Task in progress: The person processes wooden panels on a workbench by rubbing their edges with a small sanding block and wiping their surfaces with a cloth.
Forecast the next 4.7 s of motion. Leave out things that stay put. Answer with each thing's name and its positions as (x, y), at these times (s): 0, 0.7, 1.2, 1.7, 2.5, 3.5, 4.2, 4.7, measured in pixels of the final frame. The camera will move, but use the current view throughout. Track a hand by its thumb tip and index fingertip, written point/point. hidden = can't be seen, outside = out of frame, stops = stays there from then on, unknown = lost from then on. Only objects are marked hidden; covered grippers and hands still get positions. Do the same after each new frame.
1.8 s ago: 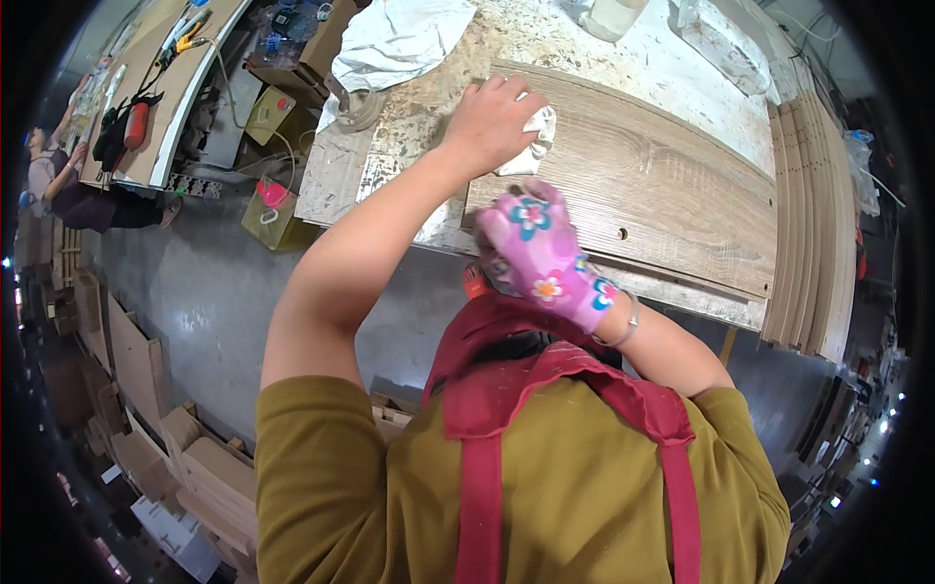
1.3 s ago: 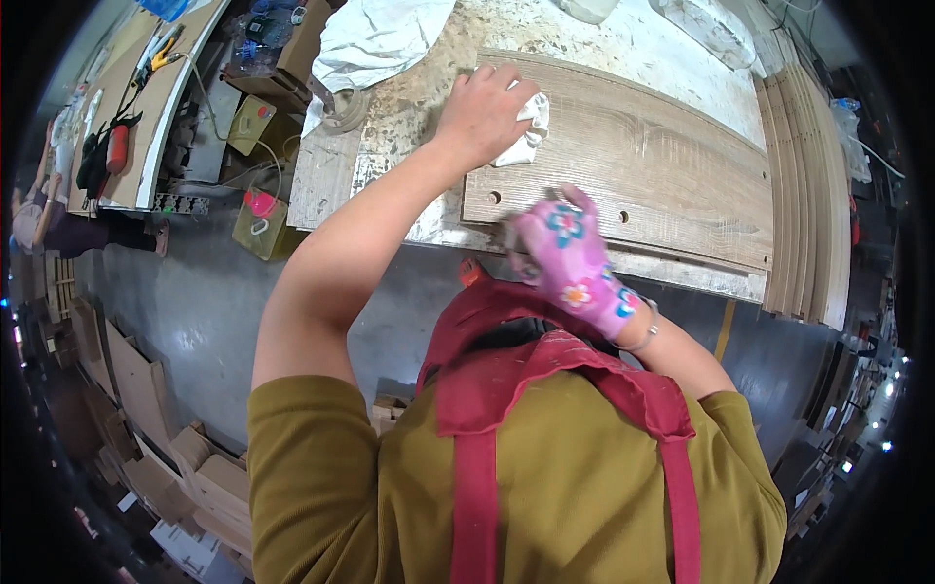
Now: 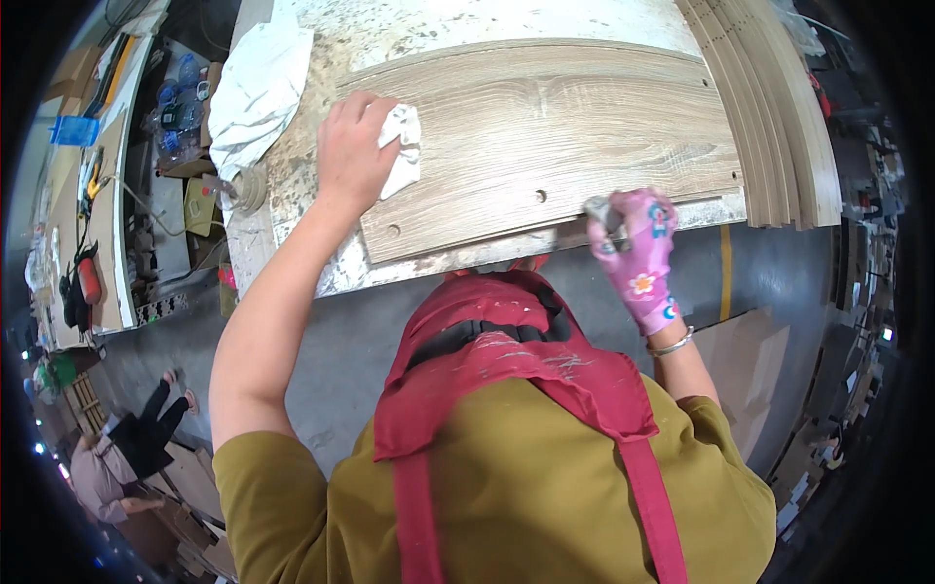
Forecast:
small white wiping cloth: (402, 149) (377, 157) (368, 160) (354, 163) (588, 213) (587, 208) (587, 207) (585, 194)
small sanding block: (600, 213) (589, 215) (742, 189) (748, 190) (349, 230) hidden hidden (472, 12)
left hand: (393, 137)/(396, 106) (362, 144)/(372, 112) (357, 145)/(364, 117) (345, 147)/(351, 116) (578, 197)/(581, 181) (582, 190)/(587, 157) (577, 191)/(580, 158) (584, 212)/(582, 179)
right hand: (594, 220)/(605, 206) (582, 226)/(598, 203) (738, 186)/(750, 189) (743, 185)/(753, 186) (368, 236)/(336, 228) (375, 222)/(352, 229) (370, 220)/(343, 223) (486, 13)/outside

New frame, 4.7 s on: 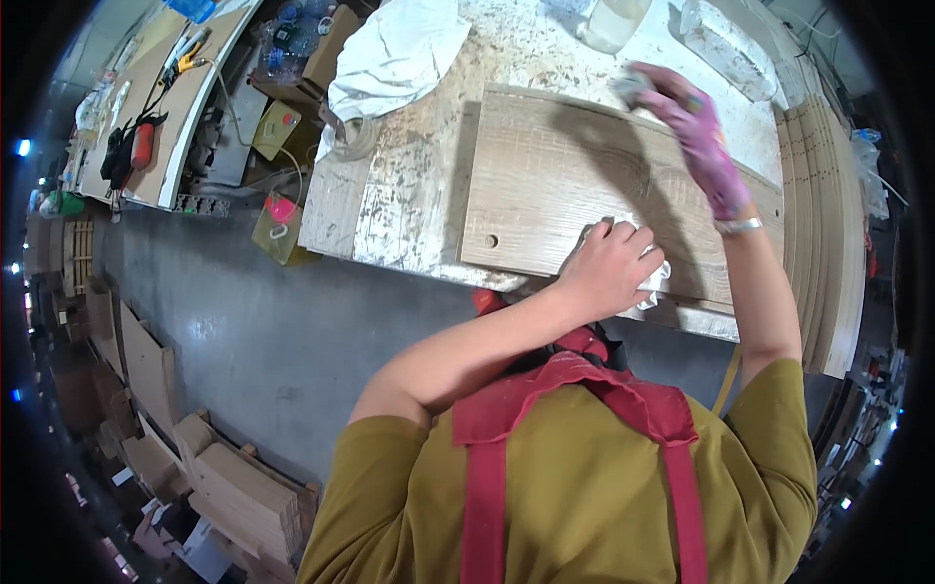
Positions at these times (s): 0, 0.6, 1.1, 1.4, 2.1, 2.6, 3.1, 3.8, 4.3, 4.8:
small white wiping cloth: (650, 274) (493, 259) (429, 231) (579, 260) (395, 157) (401, 144) (354, 139) (369, 229) (458, 171) (595, 223)
small sanding block: (630, 88) (775, 253) (794, 300) (788, 303) (790, 245) (775, 226) (817, 223) (799, 267) (780, 292) (754, 199)
oak-grain wooden panel: (621, 197) (621, 197) (621, 197) (621, 197) (619, 204) (611, 207) (635, 166) (632, 221) (626, 229) (607, 217)
left hand: (642, 289)/(653, 262) (484, 262)/(492, 229) (416, 225)/(417, 198) (575, 254)/(584, 227) (400, 120)/(397, 108) (409, 107)/(411, 110) (351, 84)/(358, 69) (346, 194)/(354, 165) (465, 125)/(458, 116) (599, 230)/(615, 209)
right hand: (643, 95)/(629, 70) (788, 268)/(782, 247) (805, 314)/(806, 295) (796, 311)/(795, 295) (798, 255)/(796, 240) (786, 234)/(779, 217) (827, 252)/(825, 227) (799, 276)/(797, 258) (788, 300)/(785, 287) (765, 204)/(753, 184)

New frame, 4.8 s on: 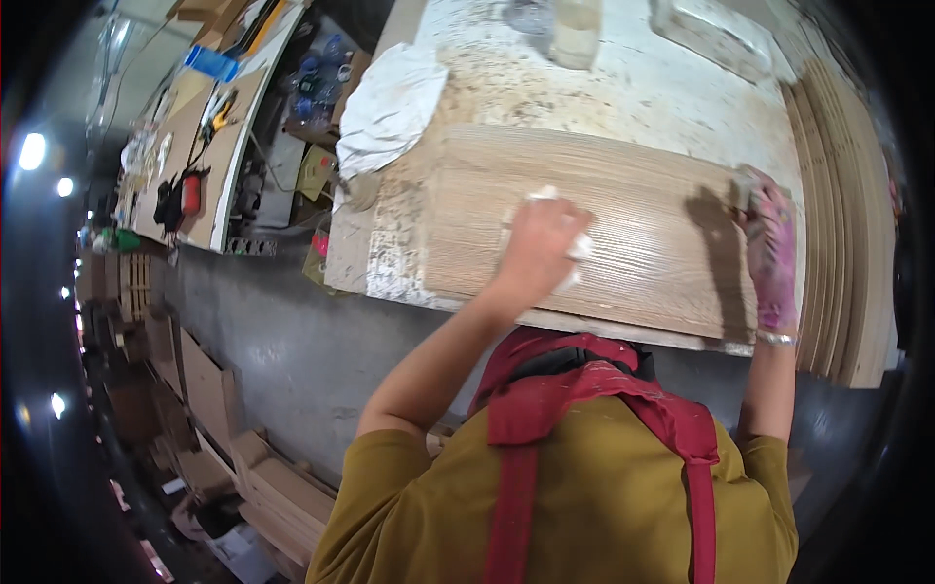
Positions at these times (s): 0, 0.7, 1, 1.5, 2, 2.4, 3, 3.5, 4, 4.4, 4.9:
small white wiping cloth: (570, 241) (564, 245) (566, 245) (563, 251) (549, 250) (568, 213) (556, 214) (553, 213) (551, 213) (559, 203) (525, 220)
small sanding block: (747, 187) (462, 104) (477, 108) (554, 114) (581, 119) (581, 117) (644, 132) (761, 177) (805, 208) (746, 293) (474, 308)
left hand: (576, 248)/(588, 224) (563, 262)/(568, 233) (564, 262)/(568, 235) (560, 261)/(568, 234) (548, 256)/(561, 233) (572, 206)/(573, 188) (558, 199)/(560, 181) (555, 196)/(556, 180) (553, 193)/(552, 179) (562, 188)/(567, 171) (535, 200)/(533, 183)
right hand: (758, 190)/(744, 170) (455, 105)/(461, 91) (475, 114)/(477, 101) (546, 117)/(550, 102) (579, 122)/(584, 111) (581, 114)/(582, 108) (647, 130)/(639, 123) (766, 178)/(759, 163) (803, 216)/(803, 201) (761, 300)/(757, 271) (480, 325)/(469, 298)

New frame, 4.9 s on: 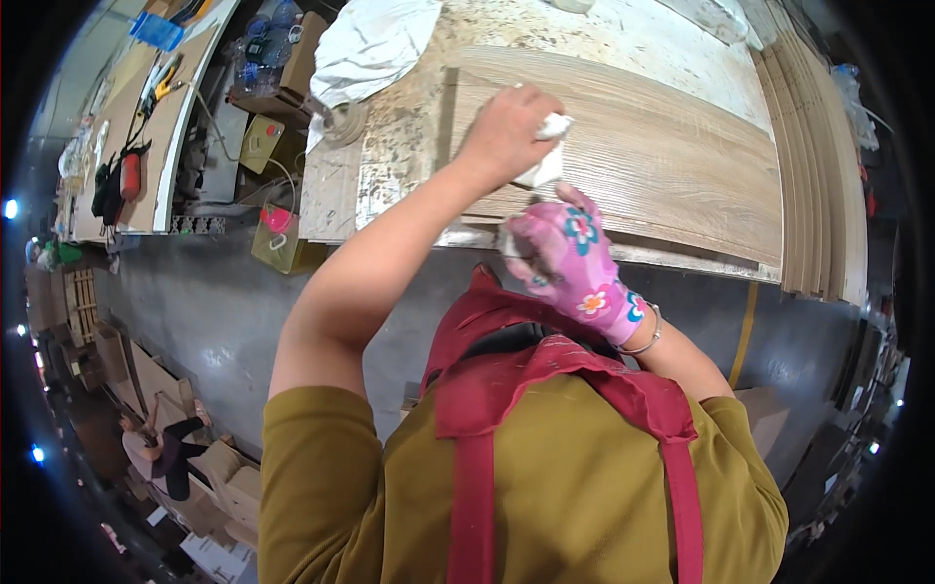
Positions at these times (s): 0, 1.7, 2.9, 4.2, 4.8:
small white wiping cloth: (548, 150) (507, 130) (558, 155) (592, 176) (630, 182)
small sanding block: (513, 241) (590, 245) (632, 247) (779, 280) (790, 271)
left hand: (559, 130)/(556, 113) (519, 109)/(516, 92) (556, 141)/(580, 125) (593, 161)/(610, 146) (634, 154)/(646, 143)
right hand: (516, 262)/(511, 227) (587, 258)/(597, 239) (627, 250)/(636, 245) (777, 275)/(787, 279) (797, 274)/(795, 269)

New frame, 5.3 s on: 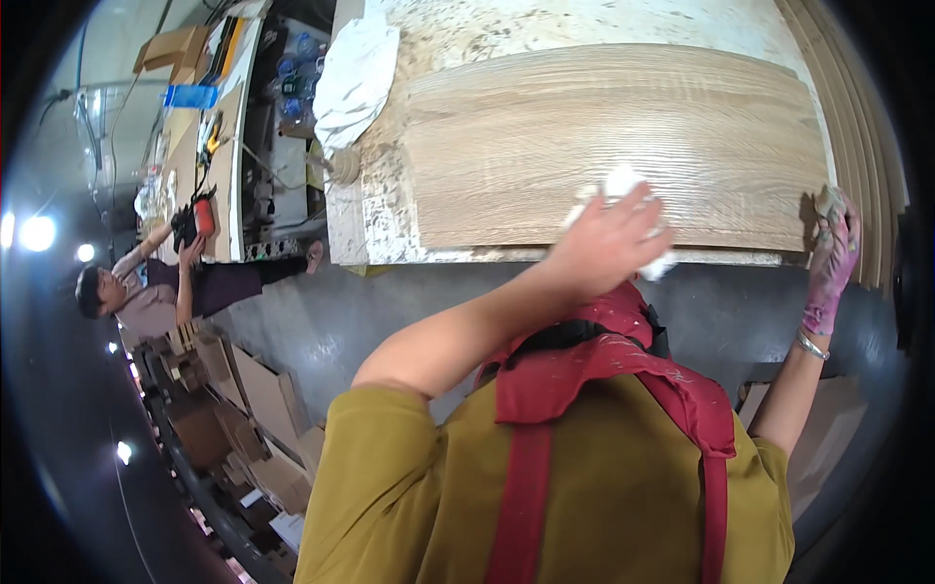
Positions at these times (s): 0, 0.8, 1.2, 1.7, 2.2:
small white wiping cloth: (628, 212) (505, 69) (800, 95) (412, 95) (396, 162)
small sanding block: (830, 203) (820, 214) (815, 209) (838, 167) (836, 133)
left hand: (637, 248)/(664, 229) (520, 47)/(507, 50) (801, 93)/(799, 78) (415, 54)/(414, 59) (390, 125)/(398, 129)
right hand: (838, 208)/(835, 189) (826, 218)/(830, 200) (818, 220)/(821, 197) (849, 170)/(840, 155) (849, 141)/(834, 117)

